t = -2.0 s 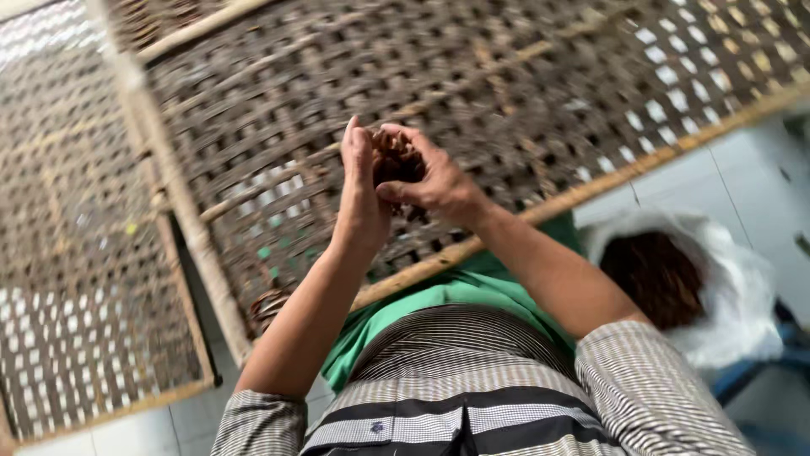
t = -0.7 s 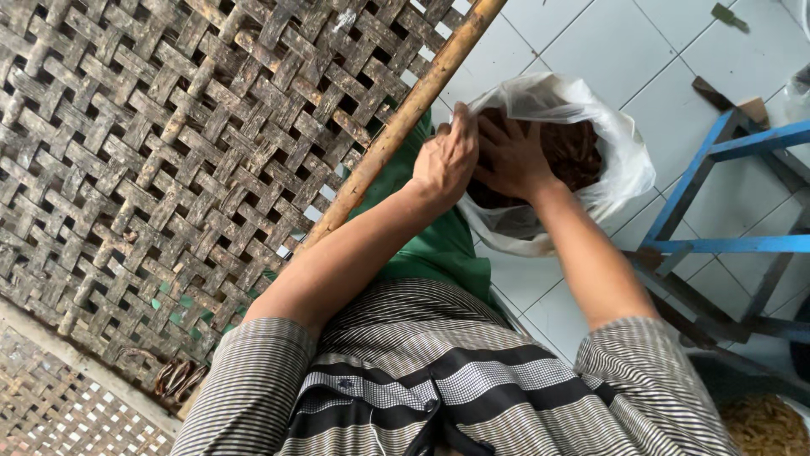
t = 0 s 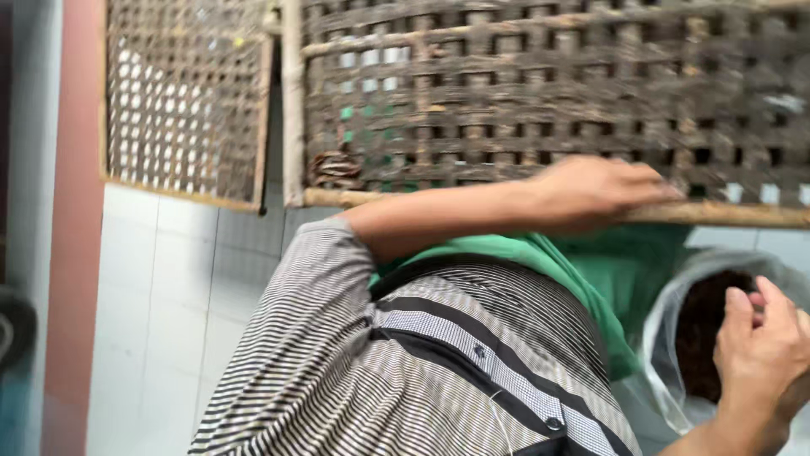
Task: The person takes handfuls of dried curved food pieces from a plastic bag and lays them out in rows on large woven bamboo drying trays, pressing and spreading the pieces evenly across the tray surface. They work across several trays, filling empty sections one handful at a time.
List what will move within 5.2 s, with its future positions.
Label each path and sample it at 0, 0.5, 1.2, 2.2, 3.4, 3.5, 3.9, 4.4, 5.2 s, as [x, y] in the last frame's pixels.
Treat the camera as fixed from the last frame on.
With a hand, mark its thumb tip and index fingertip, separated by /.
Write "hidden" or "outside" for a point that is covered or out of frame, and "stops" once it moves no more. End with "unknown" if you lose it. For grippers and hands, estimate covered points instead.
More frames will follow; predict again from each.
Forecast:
small bunch of dried curved slices: [337, 168] [337, 168] [355, 161] [349, 166] [334, 124] [341, 128] [353, 173] [347, 179] [628, 146]
left hand: [621, 212]/[671, 194] [359, 113]/[366, 110] [329, 136]/[321, 127] [330, 151]/[322, 142] [362, 124]/[356, 118] [371, 127]/[359, 117] [363, 136]/[368, 136] [303, 161]/[301, 151] [516, 95]/[537, 59]
right hand: [734, 302]/[754, 296] [535, 123]/[542, 107] [382, 151]/[377, 144] [372, 156]/[364, 150] [377, 111]/[376, 102] [374, 116]/[375, 106] [387, 79]/[395, 78] [366, 187]/[365, 178] [616, 156]/[619, 125]

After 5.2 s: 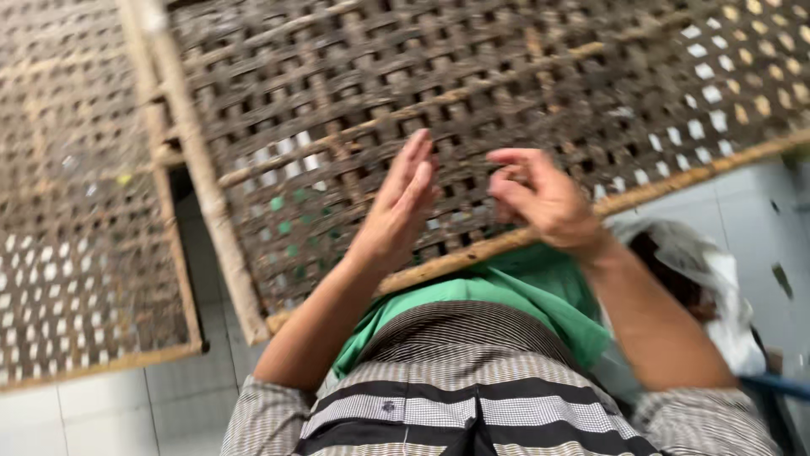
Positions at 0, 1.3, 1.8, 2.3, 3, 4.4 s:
large dark woven bamboo tray: [544, 70] [488, 57] [401, 112] stops
left hand: [413, 167]/[416, 131] [40, 271]/[81, 256] [73, 199]/[34, 194] [384, 84]/[324, 20] [441, 115]/[409, 61] [418, 107]/[414, 95]
right hand: [507, 186]/[498, 161] [668, 194]/[638, 190] [553, 200]/[511, 213] [477, 72]/[468, 66] [530, 44]/[528, 48] outside

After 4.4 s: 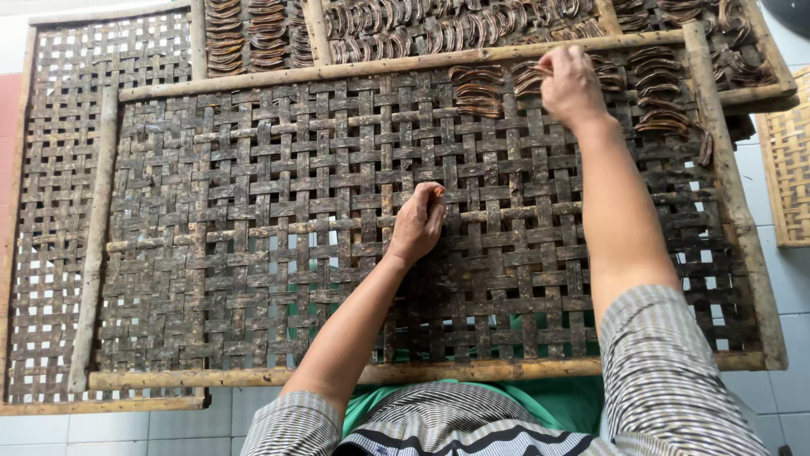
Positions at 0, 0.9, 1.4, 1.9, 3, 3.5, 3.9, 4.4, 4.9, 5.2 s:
bunch of dried curved brown slices: [534, 79] [529, 76] [532, 84] [523, 110] [490, 263] [473, 268] [476, 268] [460, 280] [454, 257] [449, 251]
left hand: [441, 200]/[438, 190] [441, 202]/[439, 191] [442, 200]/[439, 190] [446, 190]/[442, 181] [457, 252]/[475, 246] [465, 250]/[472, 252] [461, 247]/[469, 243] [460, 252]/[464, 254] [443, 237]/[469, 231] [450, 234]/[467, 229]
right hand: [545, 65]/[541, 58] [525, 65]/[543, 42] [529, 81]/[530, 59] [526, 119]/[520, 112] [475, 271]/[478, 252] [481, 266]/[485, 256] [477, 264]/[477, 257] [486, 282]/[490, 277] [460, 274]/[463, 244] [474, 275]/[473, 262]

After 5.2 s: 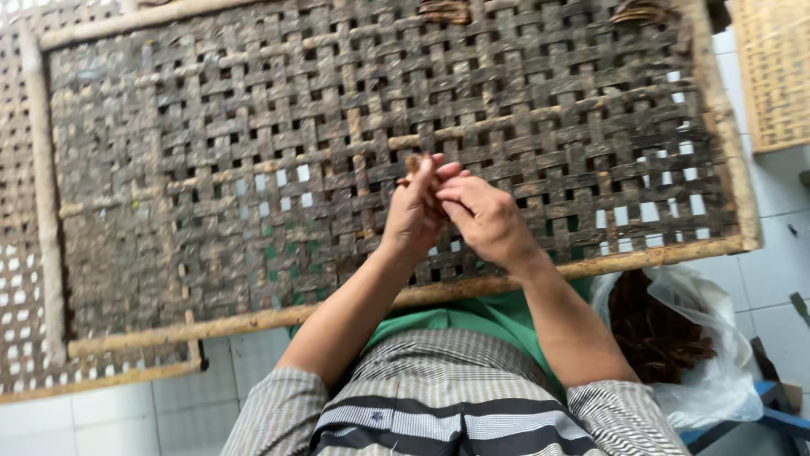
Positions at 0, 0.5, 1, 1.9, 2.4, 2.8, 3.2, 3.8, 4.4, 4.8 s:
bunch of dried curved brown slices: [420, 175] [397, 126] [402, 134] [400, 136] [401, 135] [401, 133] [411, 130] [403, 157] [360, 135] [360, 107]
bunch of dried curved brown slices: [639, 13] [633, 22] [628, 26] [624, 9] outside [742, 11] [633, 95] [534, 150] [450, 175] hidden
left hand: [422, 164]/[439, 158] [407, 114]/[414, 112] [410, 126]/[415, 121] [409, 128]/[412, 124] [410, 127]/[412, 124] [412, 126]/[413, 121] [439, 128]/[427, 122] [439, 148]/[422, 146] [366, 121]/[355, 123] [381, 98]/[351, 77]
right hand: [449, 200]/[447, 186] [626, 23]/[624, 3] [617, 35]/[628, 18] [611, 11]/outside outside outside [645, 84]/[651, 77] [545, 133]/[538, 134] [448, 179]/[449, 172] [456, 3]/outside

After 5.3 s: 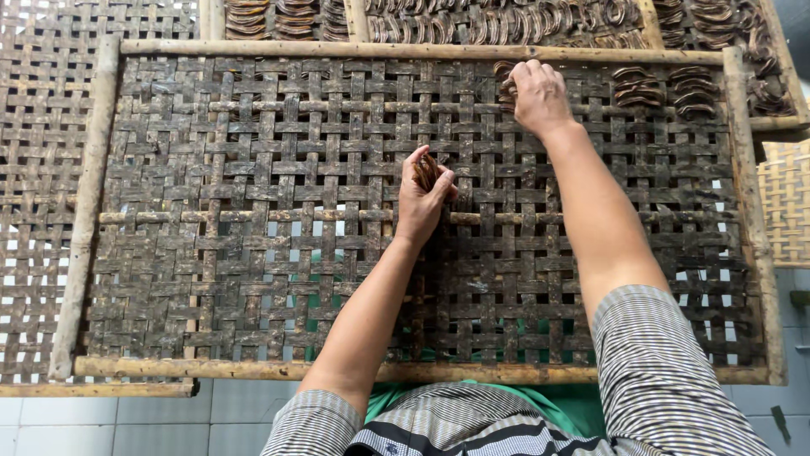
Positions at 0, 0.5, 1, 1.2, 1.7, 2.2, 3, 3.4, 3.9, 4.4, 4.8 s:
bunch of dried curved brown slices: [428, 171] [429, 173] [431, 170] [431, 169] [432, 171] [431, 174] [429, 176] [429, 176] [431, 176] [429, 174] [446, 190]
bunch of dried curved brown slices: [513, 84] [517, 88] [523, 87] [536, 88] [520, 93] [515, 69] [514, 74] [513, 73] [510, 73] [514, 97] [488, 220]
left hand: [449, 173]/[430, 147] [450, 173]/[432, 147] [451, 169]/[436, 146] [452, 170]/[437, 146] [452, 172]/[438, 148] [452, 175]/[437, 151] [450, 178]/[435, 154] [450, 176]/[436, 151] [452, 176]/[438, 152] [452, 173]/[437, 148] [472, 200]/[459, 162]
right hand: [522, 78]/[511, 70] [519, 95]/[507, 79] [523, 92]/[523, 80] [530, 83]/[539, 74] [513, 110]/[508, 107] [507, 70]/[509, 66] [527, 66]/[518, 62] [507, 74]/[519, 57] [502, 67]/[514, 61] [499, 76]/[507, 75] [490, 183]/[484, 180]

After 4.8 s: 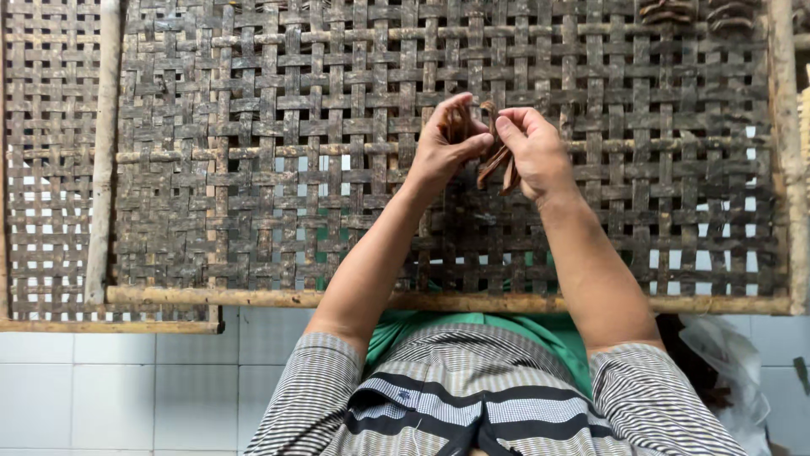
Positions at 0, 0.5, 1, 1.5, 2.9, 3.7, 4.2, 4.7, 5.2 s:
bunch of dried curved brown slices: [457, 125] [456, 143] [462, 164] [470, 179] [451, 179] [445, 178] [449, 175] [457, 171] [469, 151]
bunch of dried curved brown slices: [501, 155] [523, 181] [493, 190] [487, 193] [522, 176] [530, 168] hidden hidden hidden
left hand: [484, 134]/[470, 95] [479, 149]/[464, 106] [463, 153]/[466, 131] [473, 164]/[487, 147] [472, 184]/[469, 154] [463, 172]/[456, 148] [418, 150]/[452, 135] [428, 156]/[456, 142] [454, 136]/[469, 131]
right hand: [504, 116]/[498, 115] [533, 150]/[530, 142] [483, 169]/[489, 157] [516, 148]/[503, 126] [515, 178]/[530, 146] [520, 171]/[537, 145] [457, 186]/[469, 137] [471, 173]/[479, 155] [491, 192]/[483, 161]

